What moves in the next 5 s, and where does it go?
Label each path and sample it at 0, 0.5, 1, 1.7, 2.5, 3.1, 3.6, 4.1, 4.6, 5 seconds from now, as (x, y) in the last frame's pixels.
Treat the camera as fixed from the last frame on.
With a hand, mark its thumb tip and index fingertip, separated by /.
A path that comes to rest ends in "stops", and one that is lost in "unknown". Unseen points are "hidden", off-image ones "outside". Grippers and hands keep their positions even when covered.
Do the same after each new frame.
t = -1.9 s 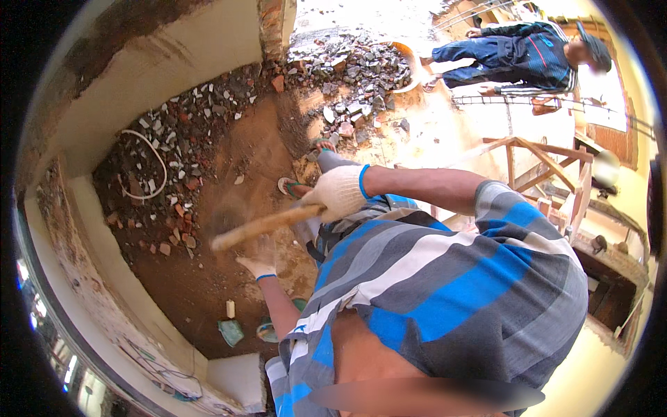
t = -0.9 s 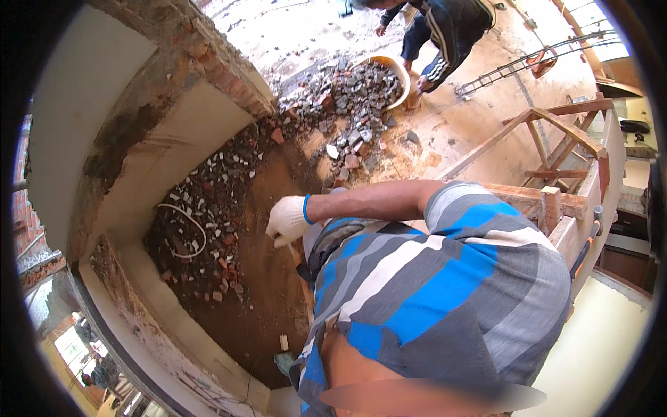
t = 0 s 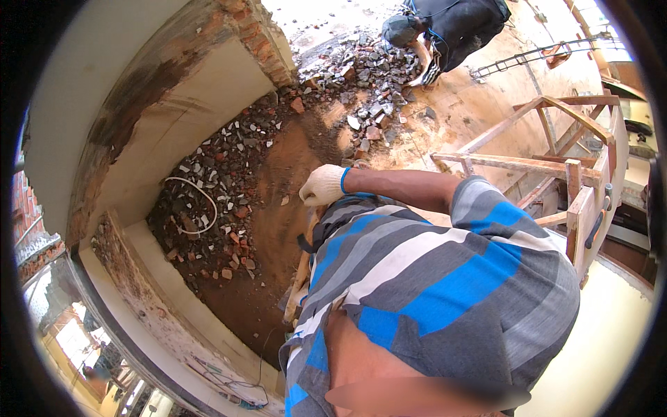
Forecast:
hoe with wooden handle: (301, 271) (293, 276) (288, 272) (287, 267) (292, 270) (293, 277) (304, 276) (286, 271) (247, 270) (198, 292)
left hand: (281, 284)/(290, 274) (275, 287)/(285, 276) (272, 290)/(282, 278) (267, 290)/(277, 277) (286, 289)/(287, 271) (294, 296)/(293, 275) (319, 297)/(316, 276) (314, 298)/(307, 276) (270, 301)/(266, 277) (199, 308)/(205, 291)
right hand: (309, 204)/(309, 199) (293, 212)/(295, 207) (288, 213)/(291, 207) (289, 206)/(294, 202) (285, 209)/(290, 201) (282, 220)/(283, 211) (255, 229)/(258, 221) (224, 215)/(227, 208) (207, 211)/(206, 204) (193, 227)/(194, 217)

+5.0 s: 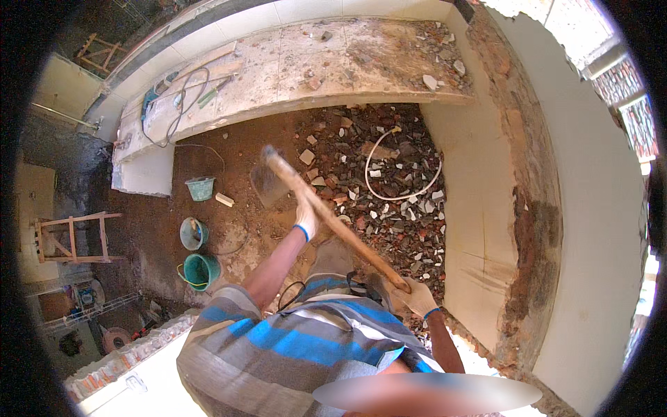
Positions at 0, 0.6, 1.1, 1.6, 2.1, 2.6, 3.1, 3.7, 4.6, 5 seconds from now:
hoe with wooden handle: (318, 206) (331, 103) (385, 143) (426, 246) (428, 155) (440, 47) (446, 47) (463, 106) (453, 104) (431, 50)
left hand: (296, 185)/(311, 188) (339, 95)/(335, 105) (396, 148)/(388, 155) (439, 276)/(427, 277) (444, 197)/(429, 201) (451, 68)/(442, 71) (448, 71)/(437, 66) (464, 128)/(453, 120) (454, 155)/(439, 144) (431, 68)/(421, 58)
right hand: (395, 291)/(402, 282) (334, 148)/(331, 152) (404, 227)/(399, 221) (420, 336)/(426, 329) (411, 272)/(416, 264) (432, 122)/(437, 120) (437, 94)/(439, 101) (445, 161)/(445, 166) (428, 197)/(428, 193) (418, 76)/(412, 77)

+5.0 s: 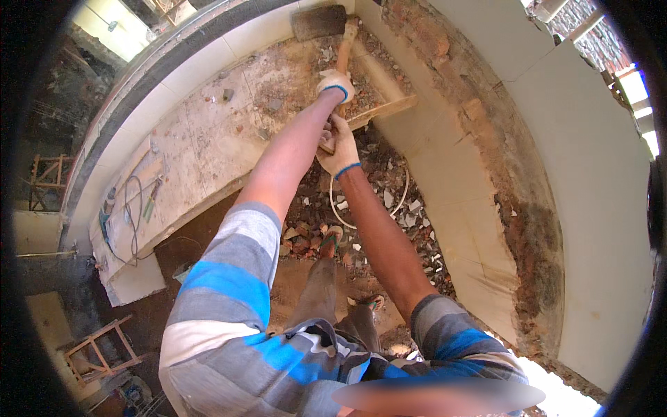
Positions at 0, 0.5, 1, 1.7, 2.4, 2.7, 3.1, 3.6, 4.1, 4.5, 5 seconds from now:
hoe with wooden handle: (342, 67) (389, 131) (418, 216) (311, 93) (330, 156) (388, 203) (403, 210) (319, 112) (359, 154) (395, 201) (289, 150)
left hand: (352, 86)/(337, 76) (396, 158)/(382, 156) (424, 257)/(409, 253) (324, 103)/(308, 105) (355, 172)/(337, 173) (405, 224)/(389, 223) (417, 251)/(400, 246) (338, 119)/(325, 121) (378, 154)/(372, 163) (412, 215)/(402, 218) (305, 138)/(301, 150)
right hand: (335, 115)/(328, 118) (396, 220)/(388, 219) (404, 320)/(405, 315) (302, 163)/(296, 164) (363, 247)/(358, 249) (403, 300)/(397, 292) (404, 321)/(403, 306) (334, 181)/(328, 186) (378, 247)/(372, 251) (404, 322)/(402, 319) (326, 245)/(321, 248)

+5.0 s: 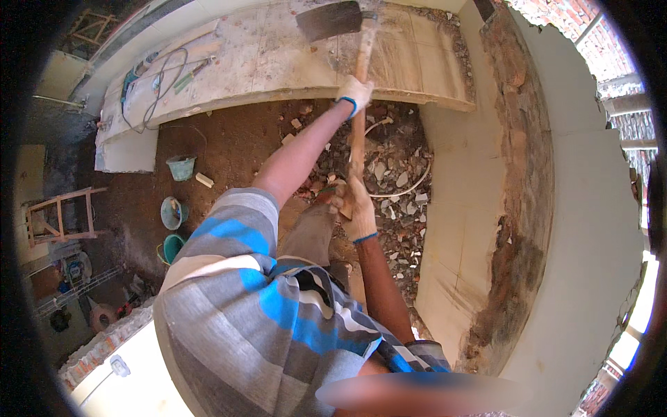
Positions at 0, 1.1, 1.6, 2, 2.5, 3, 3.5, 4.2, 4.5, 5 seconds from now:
hoe with wooden handle: (361, 83) (375, 241) (301, 279) (276, 282) (256, 283) (256, 282) (276, 311) (273, 280) (250, 233) (236, 176)
left hand: (375, 84)/(363, 92) (393, 273)/(390, 278) (311, 249)/(315, 252) (284, 258)/(288, 260) (266, 259)/(268, 260) (265, 260)/(270, 263) (266, 277)/(275, 282) (271, 254)/(280, 260) (249, 217)/(252, 224) (249, 179)/(253, 187)
right hand: (354, 176)/(347, 177) (373, 354)/(384, 345) (363, 364)/(372, 350) (346, 359)/(353, 344) (320, 352)/(328, 339) (325, 353)/(333, 340) (340, 365)/(344, 355) (325, 343)/(333, 337) (284, 275)/(295, 271) (242, 197)/(252, 202)

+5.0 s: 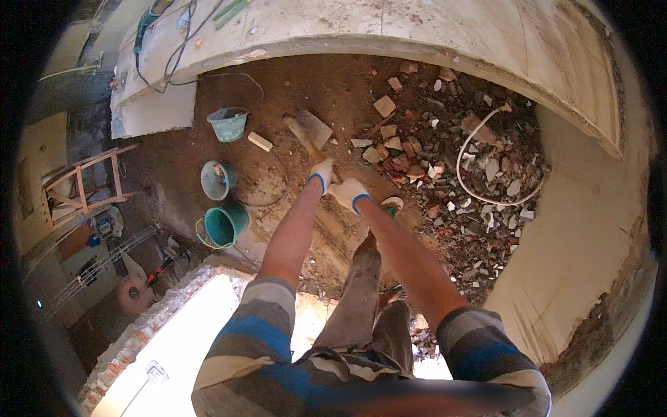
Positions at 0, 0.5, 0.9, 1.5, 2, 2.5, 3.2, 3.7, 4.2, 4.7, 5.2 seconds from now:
hoe with wooden handle: (315, 153) (355, 163) (410, 193) (410, 187) (415, 194) (424, 267) (429, 339) (383, 215) (361, 199) (439, 255) (443, 272)
left hand: (332, 157)/(335, 167) (375, 169)/(375, 178) (423, 211)/(417, 211) (419, 218)/(413, 220) (412, 202)/(411, 206) (430, 227)/(428, 231) (433, 351)/(428, 350) (382, 194)/(374, 195) (370, 196)/(369, 198) (439, 260)/(434, 260) (440, 284)/(437, 285)
right hand: (327, 191)/(340, 197) (366, 201)/(373, 200) (416, 242)/(418, 240) (397, 229)/(397, 231) (405, 229)/(406, 225) (424, 313)/(425, 304) (385, 399)/(391, 396) (407, 280)/(409, 265) (384, 232)/(386, 224) (443, 299)/(444, 292) (450, 312)/(444, 314)

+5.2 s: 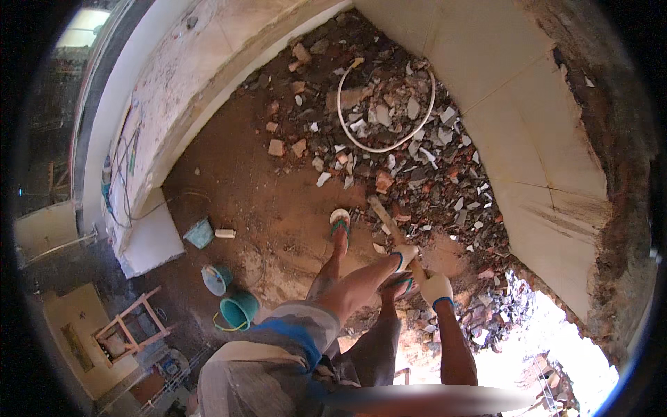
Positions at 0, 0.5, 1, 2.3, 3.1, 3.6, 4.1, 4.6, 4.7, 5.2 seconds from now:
hoe with wooden handle: (397, 236) (398, 236) (443, 298) (262, 196) (364, 204) (390, 223) (392, 226) (444, 296) (453, 316) (437, 320)
left hand: (418, 250)/(417, 253) (410, 245)/(408, 247) (440, 272)/(436, 275) (262, 185)/(268, 190) (384, 212)/(381, 214) (409, 238)/(406, 239) (406, 237)/(402, 237) (441, 263)/(434, 267) (457, 298)/(449, 300) (441, 311)/(438, 309)
right hand: (417, 268)/(425, 276) (413, 267)/(416, 275) (452, 365)/(458, 354) (288, 228)/(297, 223) (390, 245)/(395, 238) (405, 263)/(411, 267) (404, 267)/(408, 267) (456, 363)/(462, 352) (455, 386)/(463, 376) (436, 391)/(443, 385)

